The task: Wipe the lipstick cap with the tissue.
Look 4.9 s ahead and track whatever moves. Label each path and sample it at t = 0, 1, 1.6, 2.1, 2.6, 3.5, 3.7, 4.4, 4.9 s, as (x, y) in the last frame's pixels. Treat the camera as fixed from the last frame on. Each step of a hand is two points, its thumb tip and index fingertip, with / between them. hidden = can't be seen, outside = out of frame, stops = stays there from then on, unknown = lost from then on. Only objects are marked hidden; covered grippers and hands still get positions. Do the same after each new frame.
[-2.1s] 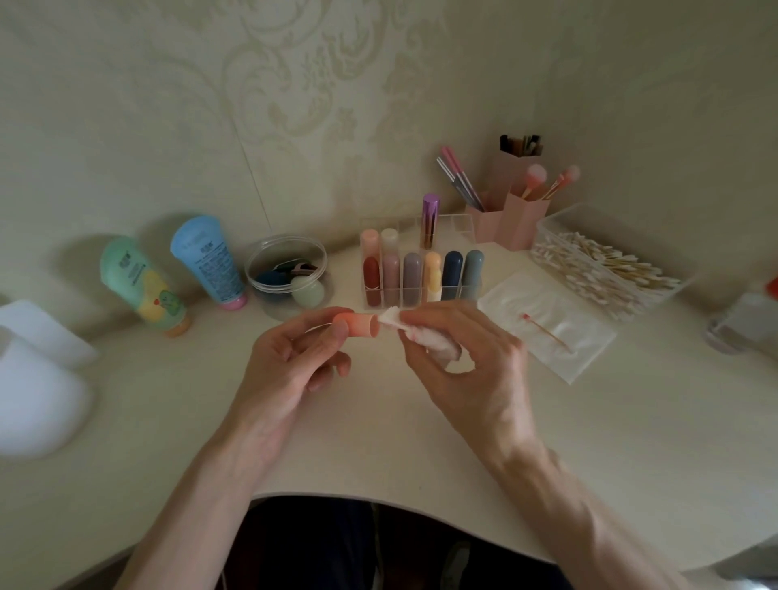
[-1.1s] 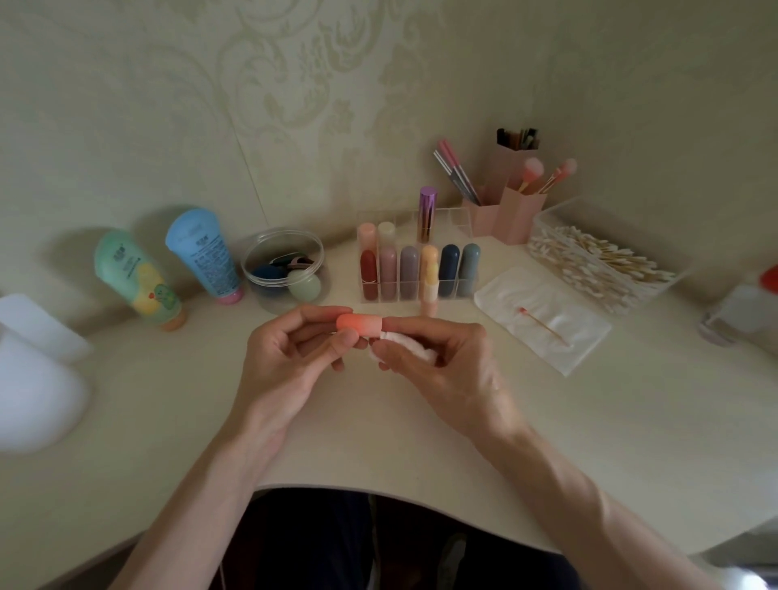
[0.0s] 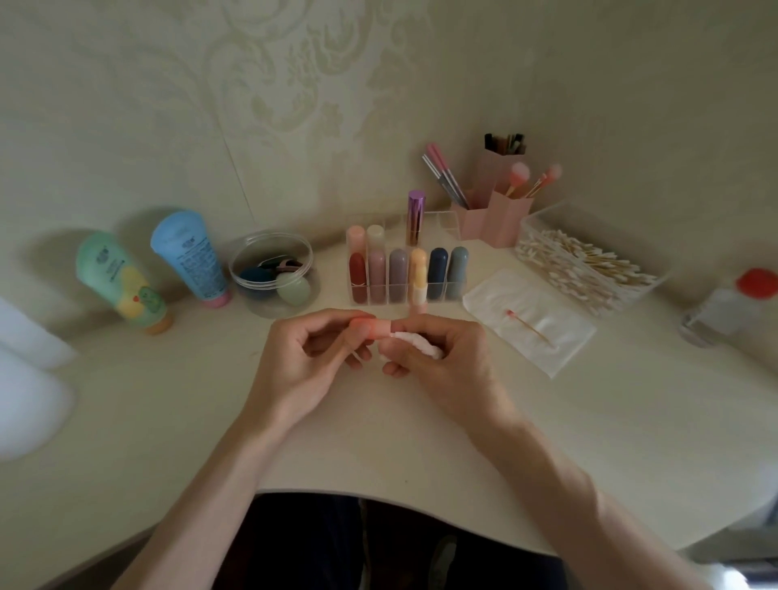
coral lipstick cap: (371, 327) (368, 323) (370, 325) (366, 325) (367, 318) (364, 319) (368, 317) (363, 327) (337, 328)
crumpled stained tissue: (415, 344) (409, 332) (405, 340) (406, 334) (411, 329) (408, 330) (411, 328) (407, 337) (407, 336)
left hand: (364, 325)/(374, 323) (369, 337)/(368, 312) (365, 327)/(374, 324) (368, 329)/(369, 317) (366, 323)/(379, 314) (366, 329)/(368, 310) (353, 310)/(376, 307) (369, 339)/(367, 320) (348, 331)/(342, 321)
right hand: (387, 345)/(384, 337) (391, 328)/(383, 330) (386, 339)/(377, 336) (390, 331)/(380, 332) (391, 325)/(381, 322) (391, 327)/(380, 324) (392, 323)/(381, 319) (389, 333)/(378, 331) (397, 333)/(387, 333)

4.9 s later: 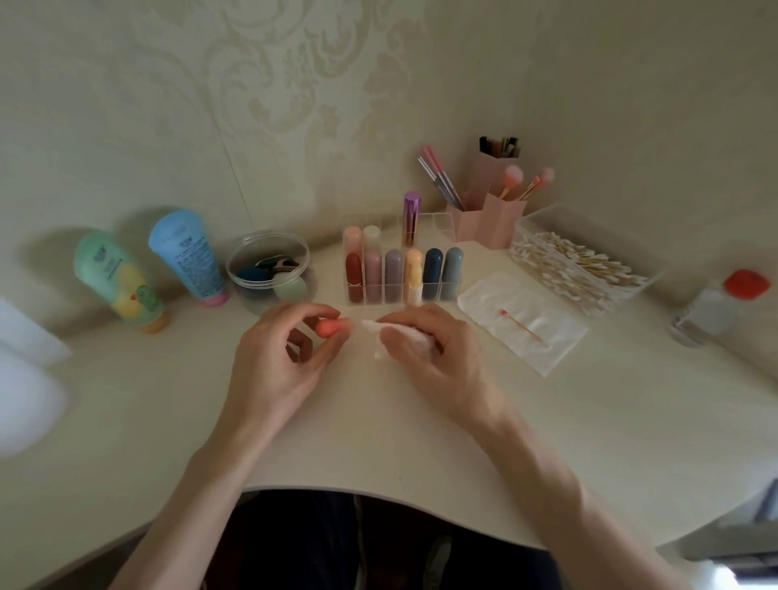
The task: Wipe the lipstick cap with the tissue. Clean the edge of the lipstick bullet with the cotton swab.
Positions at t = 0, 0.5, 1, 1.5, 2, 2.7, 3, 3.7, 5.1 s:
coral lipstick cap: (333, 327) (329, 315) (335, 314) (335, 311) stops
crumpled stained tissue: (402, 335) (375, 372) (376, 386) (401, 393) stops
pink lipstick tube with pale yellow bullet: (416, 290) (416, 290) (416, 290) (416, 290) (419, 292) (393, 288) (390, 299) (388, 314) (384, 312)
red-stained cotton swab: (521, 327) (521, 327) (521, 327) (517, 321) (513, 316) (420, 302) (405, 322) (403, 333) (397, 330)
left hand: (345, 331)/(339, 320) (338, 322)/(336, 304) (342, 322)/(338, 296) (408, 306)/(395, 293) (423, 304)/(411, 307) (392, 326)/(397, 315) (391, 338)/(397, 328) (384, 339)/(400, 330) (378, 337)/(385, 311)
right hand: (392, 332)/(383, 332) (387, 349)/(378, 348) (372, 354)/(373, 365) (445, 324)/(443, 331) (521, 318)/(531, 319) (429, 310)/(426, 300) (411, 329)/(405, 314) (410, 336)/(400, 322) (401, 330)/(390, 324)

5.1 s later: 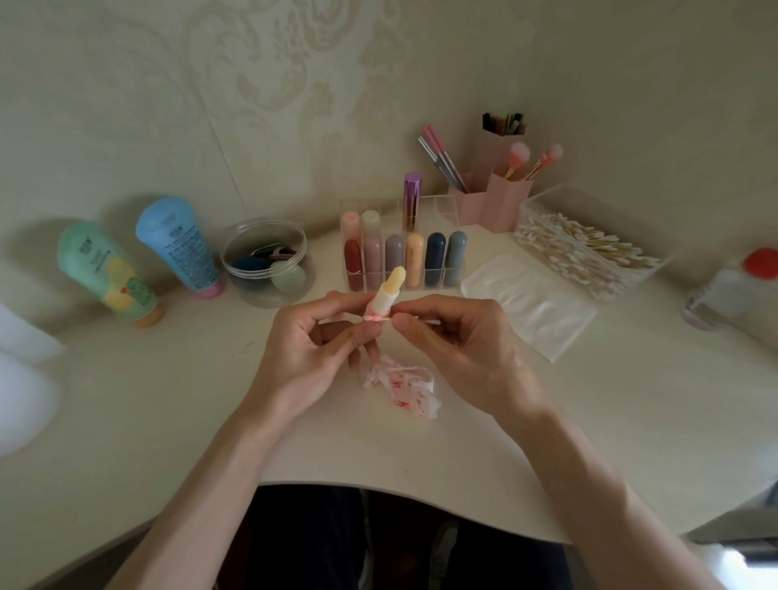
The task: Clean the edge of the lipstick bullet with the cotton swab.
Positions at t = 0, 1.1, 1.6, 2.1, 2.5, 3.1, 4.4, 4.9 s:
pink lipstick tube with pale yellow bullet: (384, 300) (381, 294) (384, 290) (376, 296) (375, 293) (374, 293) (374, 289) (424, 283)
red-stained cotton swab: (399, 319) (396, 317) (399, 314) (395, 318) (395, 315) (396, 316) (440, 286) (503, 289)
left hand: (379, 326)/(385, 299) (378, 327)/(391, 301) (384, 330)/(384, 295) (372, 318)/(388, 301) (372, 317)/(369, 295) (375, 321)/(386, 297) (379, 321)/(382, 299) (441, 303)/(427, 288)
right hand: (403, 319)/(391, 313) (405, 321)/(392, 312) (406, 318)/(393, 306) (404, 322)/(391, 309) (405, 320)/(392, 309) (405, 320)/(392, 311) (444, 290)/(433, 285) (502, 280)/(487, 277)

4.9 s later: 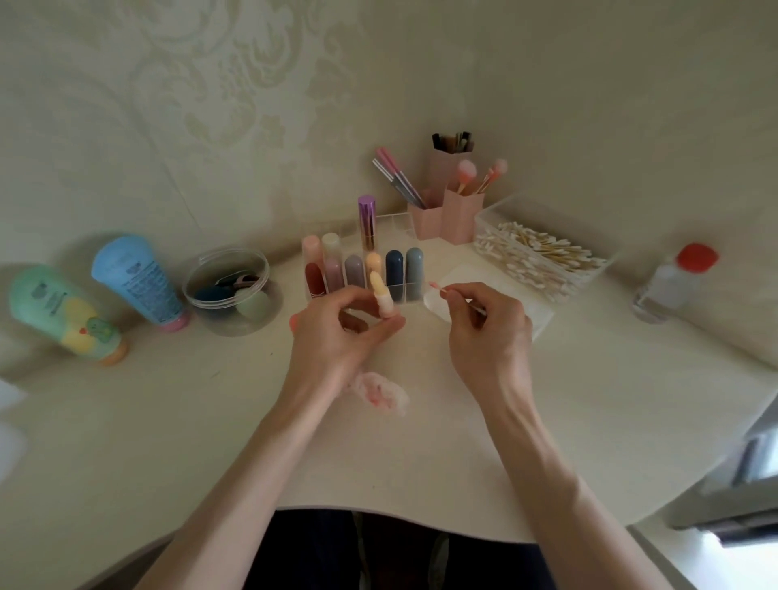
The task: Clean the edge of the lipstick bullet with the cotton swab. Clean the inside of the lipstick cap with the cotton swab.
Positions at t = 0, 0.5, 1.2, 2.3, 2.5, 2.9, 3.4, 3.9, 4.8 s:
coral lipstick cap: (293, 322) (293, 322) hidden (325, 331) (322, 333) (319, 334) (325, 336) (318, 333) (322, 330)
red-stained cotton swab: (459, 299) (454, 315) (444, 318) (383, 330) (379, 343) (371, 346) (379, 337) (369, 349) (406, 327)
left hand: (402, 317)/(387, 304) (388, 315)/(383, 301) (335, 319)/(333, 297) (315, 326)/(326, 316) (314, 330)/(323, 320) (307, 334)/(316, 321) (314, 338)/(322, 322) (307, 333)/(314, 319) (321, 327)/(323, 318)
right hand: (458, 290)/(445, 289) (439, 305)/(428, 304) (431, 311)/(422, 314) (379, 329)/(372, 323) (375, 340)/(366, 336) (365, 340)/(359, 344) (374, 332)/(370, 336) (365, 340)/(359, 347) (419, 323)/(415, 326)

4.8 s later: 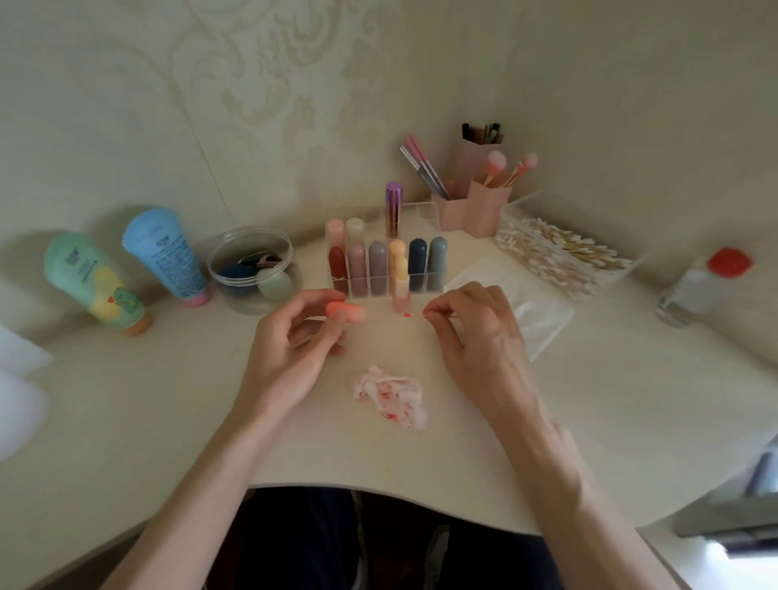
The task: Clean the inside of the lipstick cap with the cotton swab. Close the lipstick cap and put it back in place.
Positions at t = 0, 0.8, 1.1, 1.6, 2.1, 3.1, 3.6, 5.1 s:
coral lipstick cap: (345, 313) (339, 294) (320, 303) (321, 324) (297, 324) (295, 322) (339, 309) (370, 201)
pink lipstick tube with pale yellow bullet: (401, 287) (401, 287) (401, 287) (362, 308) (356, 312) (360, 326) (380, 303) (380, 222)
red-stained cotton swab: (428, 315) (478, 313) (496, 312) stops
left hand: (343, 310)/(345, 301) (345, 307)/(347, 291) (341, 312)/(348, 306) (368, 318)/(372, 301) (356, 306)/(362, 310) (363, 312)/(338, 332) (343, 308)/(344, 263) (375, 207)/(370, 189)
right hand: (439, 313)/(435, 315) (429, 317)/(436, 299) (396, 304)/(413, 291) (366, 340)/(369, 330) (363, 331)/(379, 321) (363, 332)/(379, 330) (392, 316)/(390, 297) (428, 317)/(428, 279)

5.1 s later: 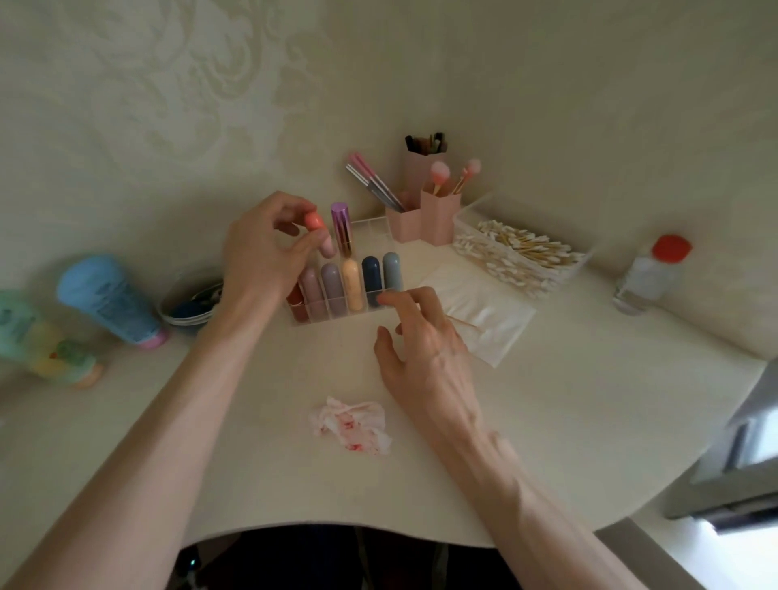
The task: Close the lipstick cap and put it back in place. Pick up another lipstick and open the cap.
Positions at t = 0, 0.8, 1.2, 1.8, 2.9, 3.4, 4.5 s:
coral lipstick cap: (315, 224) (325, 240) stops
pink lipstick tube with pale yellow bullet: (326, 244) (328, 257) (330, 263) (330, 263) hidden hidden hidden
metallic purple lipstick cap: (340, 217) (340, 217) (339, 195) (316, 292) (256, 336) stops
rose-gold lipstick tube: (345, 243) (345, 243) (345, 226) (354, 323) (350, 315) (328, 327) (302, 324)
left hand: (322, 229)/(314, 212) (342, 247)/(335, 224) (351, 204)/(347, 193) (329, 309)/(331, 289) (268, 346)/(251, 328) (294, 315)/(296, 300) (279, 317)/(295, 301)
right hand: (387, 334)/(384, 296) (391, 336)/(384, 296) (389, 333)/(384, 295) (344, 333)/(350, 312) (355, 335)/(361, 318) (339, 348)/(347, 314) (346, 340)/(342, 346)

